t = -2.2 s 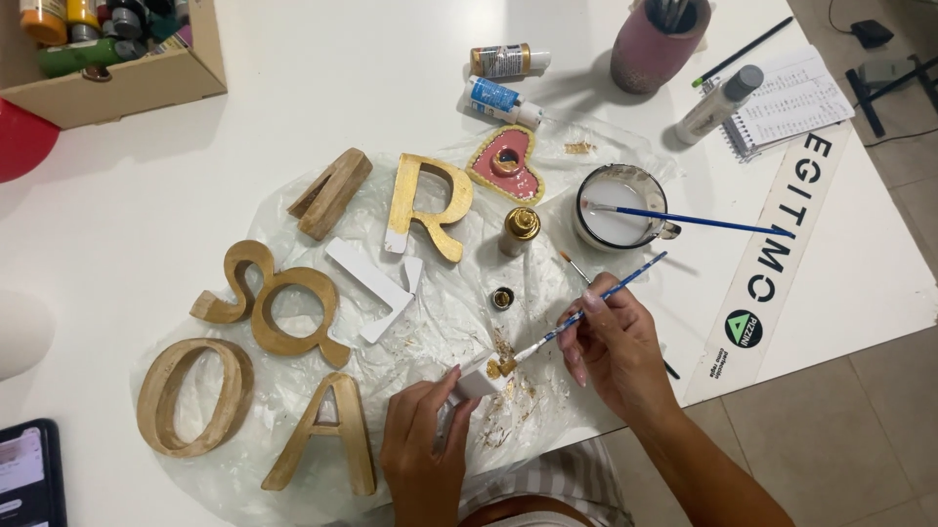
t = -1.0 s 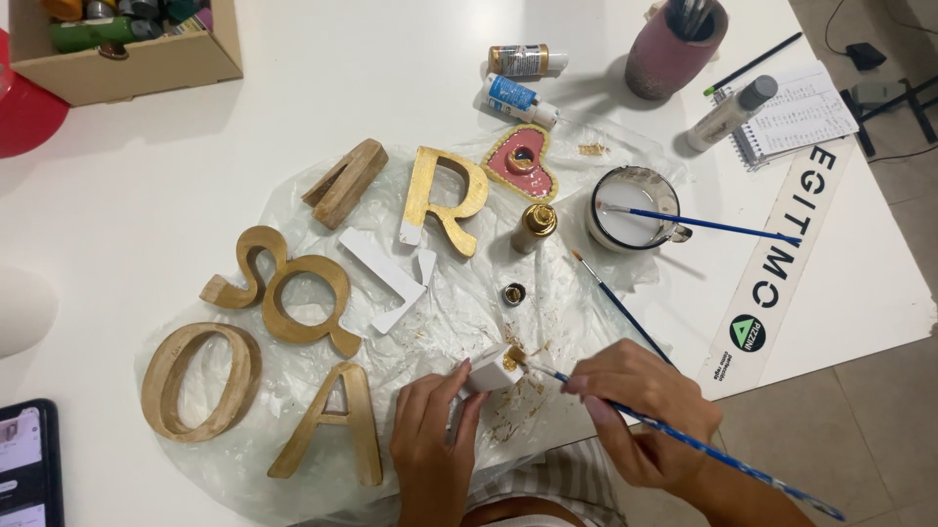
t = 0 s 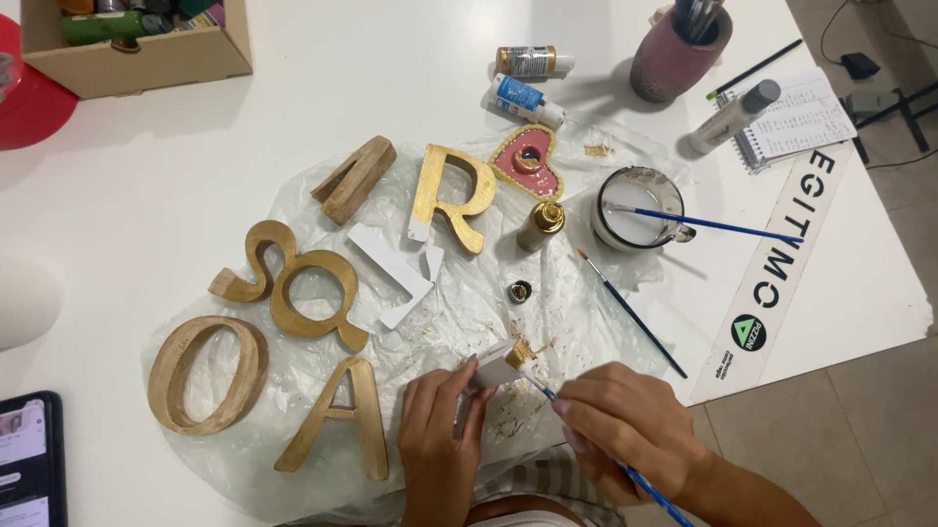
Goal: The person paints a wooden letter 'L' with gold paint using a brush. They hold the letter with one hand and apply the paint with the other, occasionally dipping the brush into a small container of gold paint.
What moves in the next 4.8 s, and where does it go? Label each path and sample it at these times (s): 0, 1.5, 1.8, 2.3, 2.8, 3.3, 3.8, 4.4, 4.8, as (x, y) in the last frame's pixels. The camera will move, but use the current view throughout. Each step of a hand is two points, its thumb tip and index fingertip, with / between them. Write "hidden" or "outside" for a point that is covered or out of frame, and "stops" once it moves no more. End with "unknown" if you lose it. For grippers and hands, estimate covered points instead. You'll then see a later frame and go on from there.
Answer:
paint-speckled blue paintbrush: (604, 444) (653, 445) (663, 450) (686, 334) (677, 316) (696, 308) (624, 282) (625, 283) (672, 271)
right hand: (567, 420)/(558, 412) (606, 408)/(593, 399) (618, 405)/(604, 405) (627, 337)/(610, 342) (640, 321)/(624, 328) (633, 316)/(611, 323) (567, 308)/(555, 321) (580, 305)/(563, 315) (621, 290)/(601, 307)

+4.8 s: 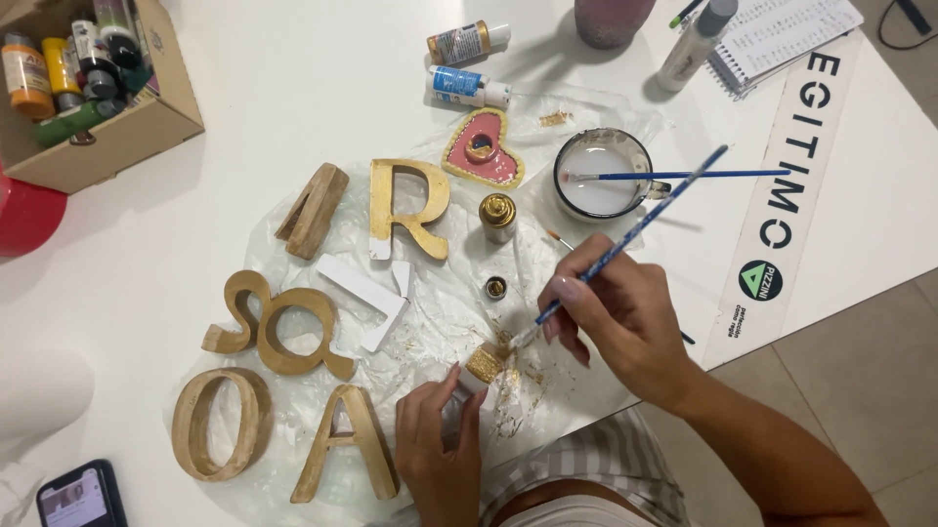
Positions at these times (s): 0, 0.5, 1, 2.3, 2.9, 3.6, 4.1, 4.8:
white wooden letter L, partly painted gold: (478, 375) (471, 373) (465, 374) (484, 365) (474, 383) (448, 384) (452, 386) (465, 377)
paint-speckled blue paintbrush: (611, 252) (655, 294) (664, 323) (625, 295) (614, 309) (658, 324) (516, 313) (716, 433)
left hand: (485, 392)/(458, 373) (482, 383)/(461, 378) (483, 383)/(471, 381) (479, 391)/(457, 372) (469, 405)/(446, 390) (457, 422)/(427, 423) (456, 418)/(429, 422) (457, 414)/(433, 405)
right hand: (558, 284)/(547, 304) (587, 309)/(575, 318) (600, 328)/(581, 320) (577, 290)/(560, 287) (577, 302)/(563, 299) (614, 302)/(592, 290) (517, 319)/(502, 323) (638, 390)/(594, 344)

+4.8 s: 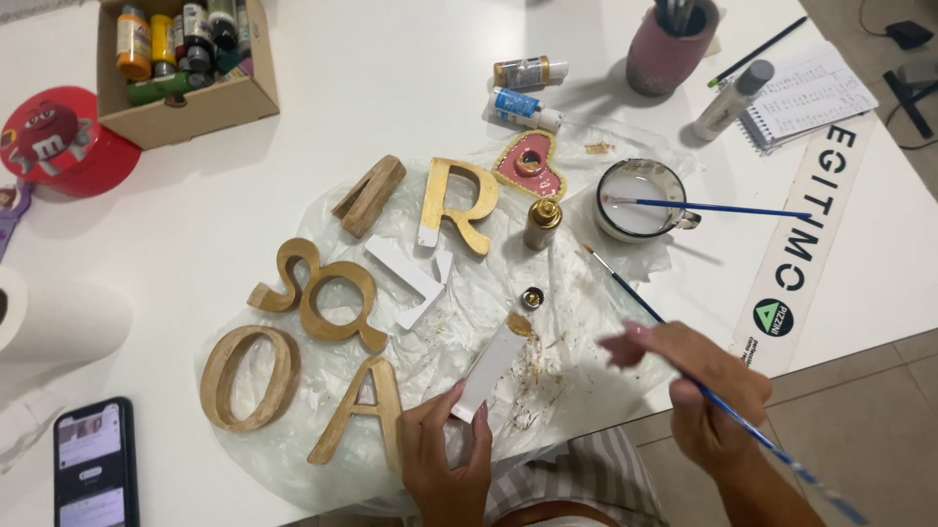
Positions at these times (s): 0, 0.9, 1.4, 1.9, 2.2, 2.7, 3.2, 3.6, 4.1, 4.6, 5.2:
paint-speckled blue paintbrush: (740, 422) (631, 358) (617, 387) (610, 381) (620, 392) (616, 371) (613, 355) (620, 347) (639, 287) (605, 276) (614, 287)
right hand: (670, 378)/(631, 337) (574, 368)/(560, 363) (553, 388)/(547, 388) (554, 389)/(541, 377) (566, 389)/(545, 383) (606, 372)/(586, 368) (603, 356)/(580, 353) (615, 344)/(589, 345) (592, 290)/(584, 284) (566, 287)/(567, 294) (572, 296)/(571, 304)

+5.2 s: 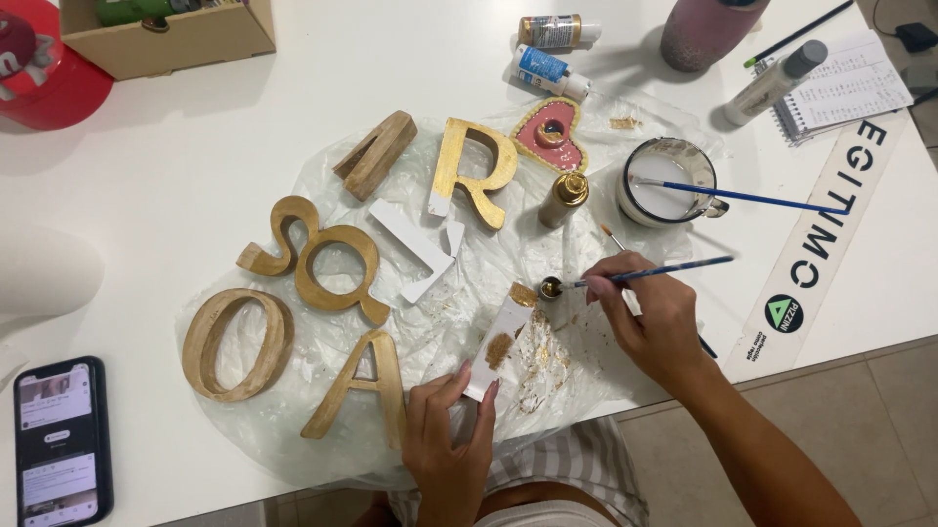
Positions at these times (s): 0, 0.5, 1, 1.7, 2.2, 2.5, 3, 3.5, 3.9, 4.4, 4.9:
paint-speckled blue paintbrush: (642, 274) (615, 302) (630, 300) (620, 301) (620, 302) (621, 296) (601, 287) (576, 272) (589, 249) (591, 259) (682, 252)
small dark paint bottle cap: (550, 288) (543, 278) (546, 274) (540, 267) (541, 265) (543, 264) (547, 261) (544, 260) (548, 263) stops
right hand: (596, 280)/(593, 288) (571, 291)/(565, 286) (584, 290)/(576, 285) (567, 290)/(569, 280) (573, 292)/(568, 285) (573, 288)/(569, 280) (568, 279)/(567, 267) (554, 269)/(559, 260) (562, 263)/(557, 257) (560, 266)/(561, 259) (597, 264)/(601, 251)

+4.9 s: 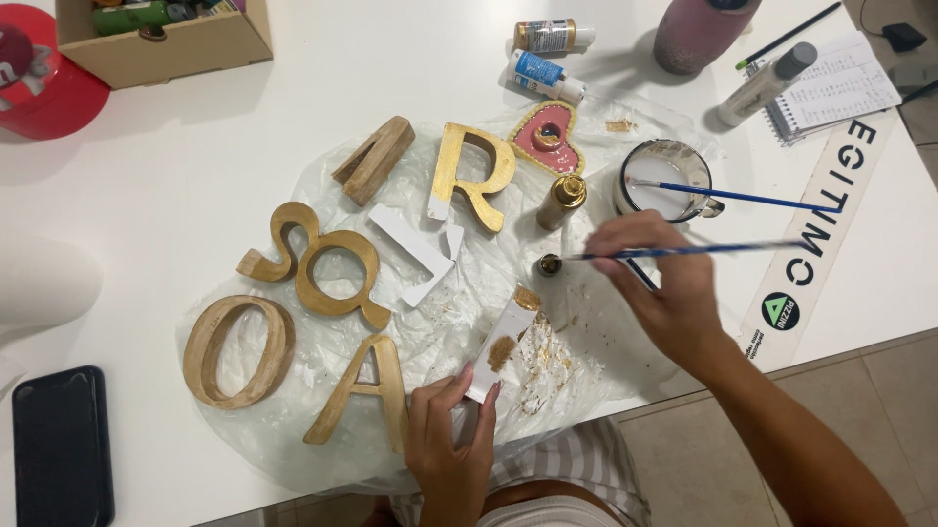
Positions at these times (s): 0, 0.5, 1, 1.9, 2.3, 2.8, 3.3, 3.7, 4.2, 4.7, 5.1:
paint-speckled blue paintbrush: (677, 250) (686, 346) (671, 353) (668, 347) (602, 380) (585, 392) (588, 413) (633, 412) (626, 406) (696, 320) (677, 305)
right hand: (594, 264)/(598, 251) (597, 344)/(595, 332) (583, 343)/(585, 344) (561, 339)/(565, 333) (534, 369)/(533, 367) (526, 379)/(529, 379) (526, 396)/(529, 396) (549, 385)/(552, 390) (554, 381)/(554, 380) (593, 326)/(594, 324) (602, 313)/(600, 308)

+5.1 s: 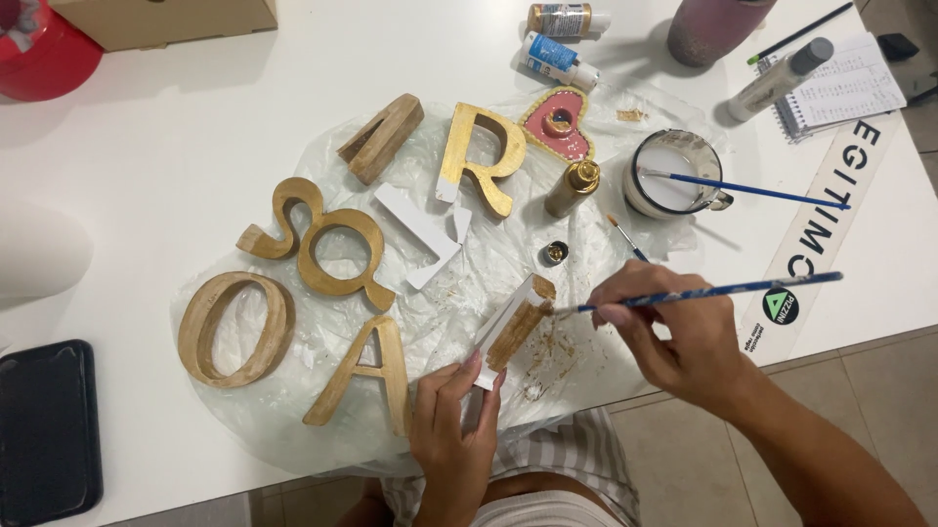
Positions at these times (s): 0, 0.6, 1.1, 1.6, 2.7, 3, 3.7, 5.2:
paint-speckled blue paintbrush: (689, 294) (703, 243) (684, 232) (686, 265) (685, 274) (706, 259) (683, 349) (607, 383)
left hand: (501, 373)/(478, 360) (500, 373)/(478, 360) (500, 371)/(477, 362) (500, 372)/(478, 361) (500, 372)/(477, 362) (501, 373)/(477, 362) (495, 374)/(475, 361) (497, 383)/(460, 376)
right hand: (613, 300)/(609, 295) (605, 279)/(596, 278) (596, 270)/(583, 270) (587, 282)/(579, 283) (600, 293)/(591, 297) (609, 287)/(604, 287) (579, 339)/(576, 337) (527, 371)/(529, 368)

